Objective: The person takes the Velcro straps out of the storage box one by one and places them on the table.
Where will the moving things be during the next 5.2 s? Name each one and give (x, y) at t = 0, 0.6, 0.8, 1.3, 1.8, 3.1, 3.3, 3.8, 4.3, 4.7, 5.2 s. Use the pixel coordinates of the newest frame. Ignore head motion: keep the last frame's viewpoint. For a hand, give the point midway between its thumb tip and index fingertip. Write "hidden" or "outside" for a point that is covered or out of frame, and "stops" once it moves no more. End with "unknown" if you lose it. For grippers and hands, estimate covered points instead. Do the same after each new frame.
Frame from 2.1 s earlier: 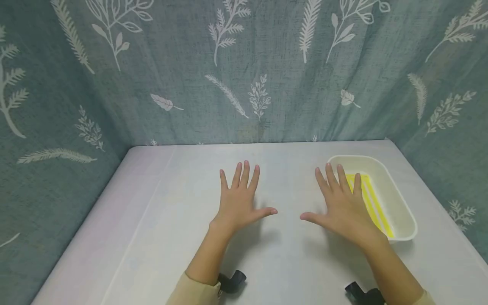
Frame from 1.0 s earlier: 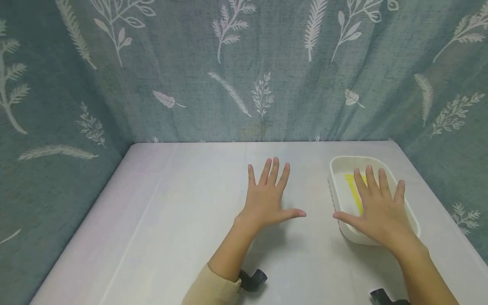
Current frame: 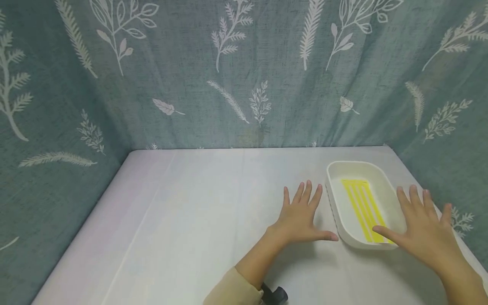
white plastic storage box: (368, 203) (368, 203) (368, 203) (369, 201) (368, 202) (341, 195) (335, 194) (319, 191) (301, 192) (287, 193) (281, 197)
yellow Velcro strap: (357, 209) (357, 209) (357, 209) (357, 209) (356, 209) (332, 202) (325, 201) (312, 199) (295, 198) (283, 201) (278, 203)
yellow Velcro strap: (364, 209) (364, 209) (364, 209) (364, 209) (363, 209) (339, 202) (333, 201) (319, 199) (302, 198) (290, 201) (284, 204)
left hand: (321, 209) (343, 212) (346, 211) (344, 211) (342, 211) (313, 203) (306, 202) (289, 199) (271, 200) (257, 203) (251, 206)
right hand: (378, 206) (390, 213) (392, 215) (391, 214) (387, 216) (357, 212) (351, 211) (334, 207) (314, 206) (300, 207) (296, 210)

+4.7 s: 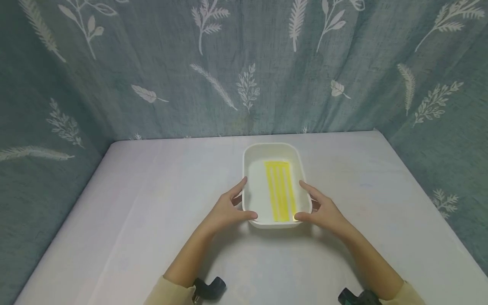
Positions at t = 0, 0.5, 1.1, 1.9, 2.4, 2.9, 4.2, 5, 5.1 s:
left hand: (245, 195) (240, 198) (239, 200) (227, 191) (238, 164) (256, 159) (255, 174) (252, 166) (253, 164)

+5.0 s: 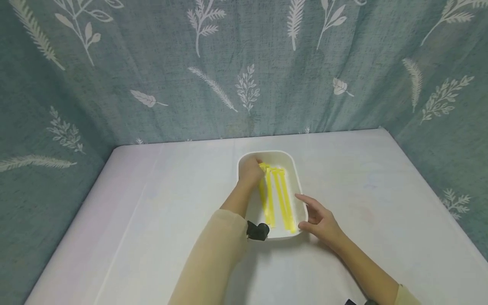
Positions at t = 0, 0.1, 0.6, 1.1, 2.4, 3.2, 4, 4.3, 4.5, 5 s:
yellow Velcro strap: (264, 195) (265, 193) (263, 186) (262, 178) (234, 167) (206, 179) (218, 196) (220, 195) (222, 195) (224, 195)
left hand: (253, 168) (254, 166) (255, 159) (254, 149) (225, 139) (193, 145) (209, 165) (212, 164) (214, 163) (219, 166)

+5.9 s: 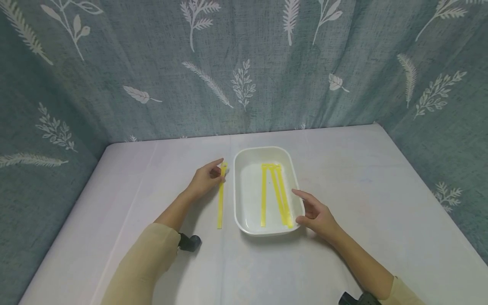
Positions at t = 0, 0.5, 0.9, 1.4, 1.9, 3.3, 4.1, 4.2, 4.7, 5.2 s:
left hand: (218, 168) (216, 169) (216, 170) (213, 158) (222, 154) (259, 169) (259, 175) (257, 174) (256, 172) (256, 169)

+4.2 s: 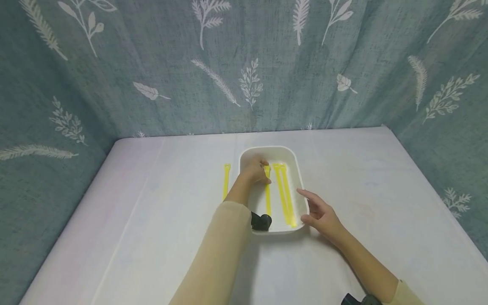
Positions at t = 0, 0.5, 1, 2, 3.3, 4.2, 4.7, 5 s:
yellow Velcro strap: (268, 194) (270, 194) (267, 191) (270, 184) (243, 170) (208, 189) (208, 206) (210, 205)
left hand: (262, 173) (261, 171) (261, 168) (267, 158) (238, 139) (203, 159) (207, 174) (210, 173)

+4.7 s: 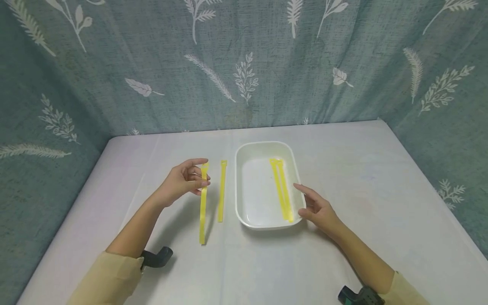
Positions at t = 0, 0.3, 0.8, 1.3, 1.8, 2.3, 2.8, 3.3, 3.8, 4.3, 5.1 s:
yellow Velcro strap: (204, 203) (206, 202) (212, 198) (211, 192) stops
left hand: (202, 171) (205, 170) (210, 168) (209, 165) (210, 164) (210, 165) (211, 166) (210, 166) (207, 160) (210, 152) (229, 132)

